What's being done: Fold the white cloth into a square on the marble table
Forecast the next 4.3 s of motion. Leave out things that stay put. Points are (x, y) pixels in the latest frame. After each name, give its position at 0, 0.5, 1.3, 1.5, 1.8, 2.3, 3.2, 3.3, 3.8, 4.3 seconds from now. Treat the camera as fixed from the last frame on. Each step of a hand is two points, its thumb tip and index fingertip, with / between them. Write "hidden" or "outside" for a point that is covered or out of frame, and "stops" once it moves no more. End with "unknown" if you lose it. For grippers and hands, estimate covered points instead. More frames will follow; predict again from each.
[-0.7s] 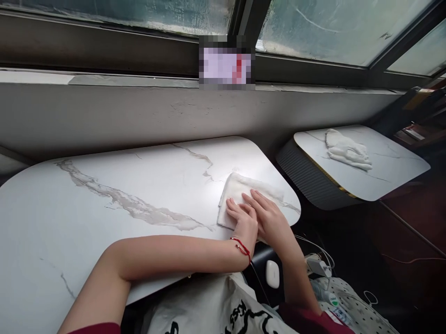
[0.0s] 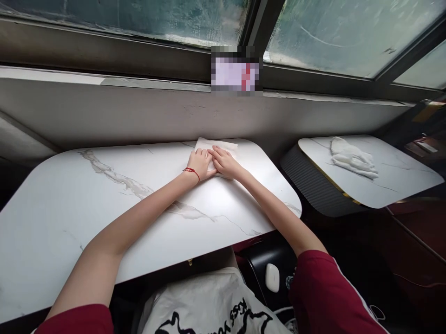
folded white cloth: (215, 156) (200, 169) (198, 227) (202, 225) (203, 219) (198, 202) (148, 158) (147, 157) (142, 166) (130, 224)
left hand: (218, 168)/(209, 154) (195, 181)/(193, 167) (207, 221)/(187, 218) (201, 211)/(190, 205) (192, 207)/(205, 187) (182, 203)/(174, 187) (131, 162)/(124, 151) (131, 163)/(124, 151) (134, 169)/(125, 158) (113, 216)/(107, 200)
right hand: (214, 158)/(208, 150) (197, 171)/(195, 163) (199, 206)/(205, 210) (199, 199)/(205, 207) (191, 206)/(200, 198) (183, 205)/(175, 190) (132, 159)/(126, 154) (132, 160)/(126, 154) (147, 156)/(140, 156) (126, 223)/(129, 215)

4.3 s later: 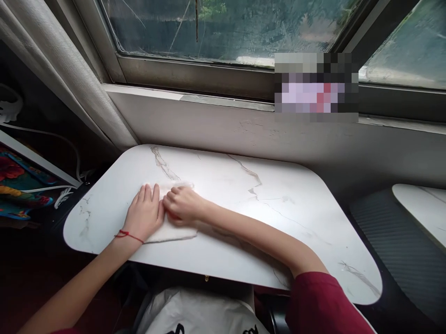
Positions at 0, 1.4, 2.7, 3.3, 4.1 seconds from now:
folded white cloth: (169, 213) (162, 186) (158, 160) (136, 194) (126, 210)
left hand: (160, 202)/(159, 187) (162, 179)/(163, 165) (157, 156)/(157, 146) (131, 190)/(136, 173) (121, 209)/(124, 183)
right hand: (167, 212)/(170, 205) (162, 191)/(164, 178) (159, 165)/(160, 155) (134, 201)/(137, 192) (122, 212)/(127, 200)

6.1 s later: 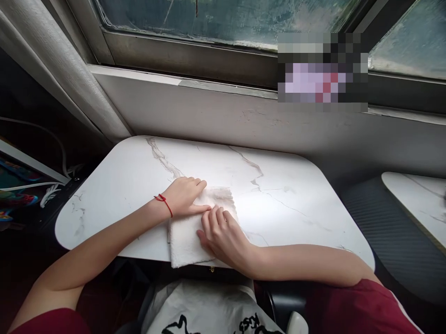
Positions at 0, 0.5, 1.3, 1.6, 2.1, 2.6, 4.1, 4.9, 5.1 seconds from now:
folded white cloth: (203, 227) (224, 190) (234, 159) (233, 160) (235, 169) (248, 203) (259, 164) stops
left hand: (210, 206)/(198, 197) (214, 193)/(216, 179) (227, 166)/(226, 152) (226, 167)/(226, 152) (228, 174)/(227, 162) (247, 199)/(242, 191) (257, 159)/(256, 154) (253, 157)/(252, 152) (252, 157)/(252, 152)
right hand: (199, 228)/(208, 212) (222, 186)/(228, 177) (232, 160)/(227, 148) (233, 160)/(227, 149) (234, 171)/(230, 158) (249, 209)/(244, 191) (261, 161)/(256, 151) (256, 161)/(254, 150) (255, 161)/(254, 150)

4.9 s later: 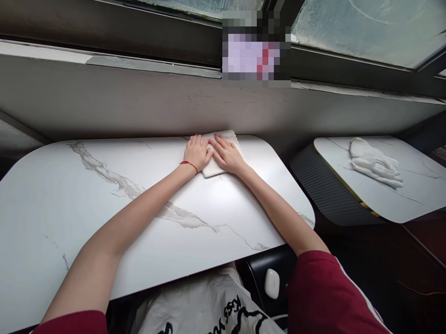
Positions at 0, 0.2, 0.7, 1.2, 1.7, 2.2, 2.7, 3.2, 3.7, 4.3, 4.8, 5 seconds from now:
folded white cloth: (217, 153) (217, 152) (218, 153) (221, 164) (244, 217) (255, 210) (246, 168) (234, 151) (237, 148) (270, 175) (272, 210) (252, 190)
left hand: (209, 148)/(208, 142) (209, 149)/(208, 143) (210, 151)/(207, 144) (211, 158)/(206, 151) (236, 200)/(232, 193) (241, 200)/(236, 191) (230, 185)/(237, 172) (225, 168)/(226, 154) (234, 163)/(230, 158) (259, 199)/(265, 179) (276, 241)/(271, 233) (261, 210)/(258, 211)
right hand: (213, 152)/(209, 140) (212, 152)/(209, 141) (212, 152)/(209, 141) (218, 164)/(211, 152) (247, 220)/(237, 194) (250, 207)/(242, 185) (241, 167)/(236, 155) (229, 148)/(225, 139) (233, 148)/(228, 138) (266, 174)/(260, 160) (268, 216)/(264, 193) (252, 195)/(245, 176)

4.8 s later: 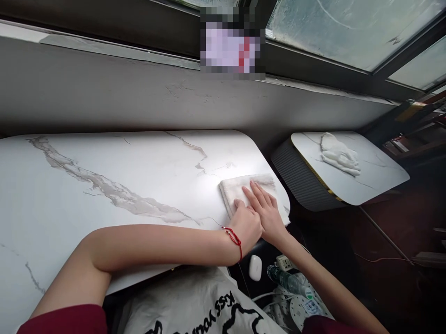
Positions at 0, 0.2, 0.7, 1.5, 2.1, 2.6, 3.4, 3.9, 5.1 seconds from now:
folded white cloth: (252, 201) (234, 184) (214, 147) (213, 148) (229, 205) (213, 200) (164, 151) (162, 150) (149, 222)
left hand: (255, 230)/(252, 223) (242, 202)/(240, 203) (213, 156)/(208, 145) (208, 160)/(202, 149) (219, 195)/(217, 192) (205, 196)/(205, 195) (149, 144)/(152, 142) (159, 146)/(153, 137) (134, 229)/(140, 200)
right hand: (248, 207)/(244, 186) (234, 189)/(227, 171) (211, 146)/(207, 136) (211, 148)/(205, 138) (227, 207)/(218, 189) (212, 204)/(204, 185) (157, 151)/(155, 139) (164, 143)/(156, 139) (141, 225)/(139, 209)

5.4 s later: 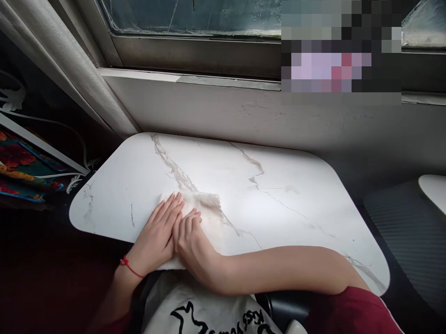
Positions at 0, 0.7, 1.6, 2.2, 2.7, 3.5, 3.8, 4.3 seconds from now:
folded white cloth: (188, 228) (184, 228) (170, 157) (165, 154) (158, 194) (151, 163) (174, 153) (198, 159)
left hand: (178, 227)/(189, 203) (177, 226)/(182, 202) (169, 156)/(165, 146) (161, 154)/(157, 144) (151, 191)/(152, 175) (144, 164)/(144, 153) (171, 154)/(170, 143) (195, 159)/(191, 146)
right hand: (180, 240)/(181, 217) (176, 243)/(175, 217) (175, 163)/(169, 152) (169, 158)/(162, 149) (158, 199)/(154, 182) (153, 177)/(148, 166) (180, 165)/(174, 156) (248, 96)/(240, 97)

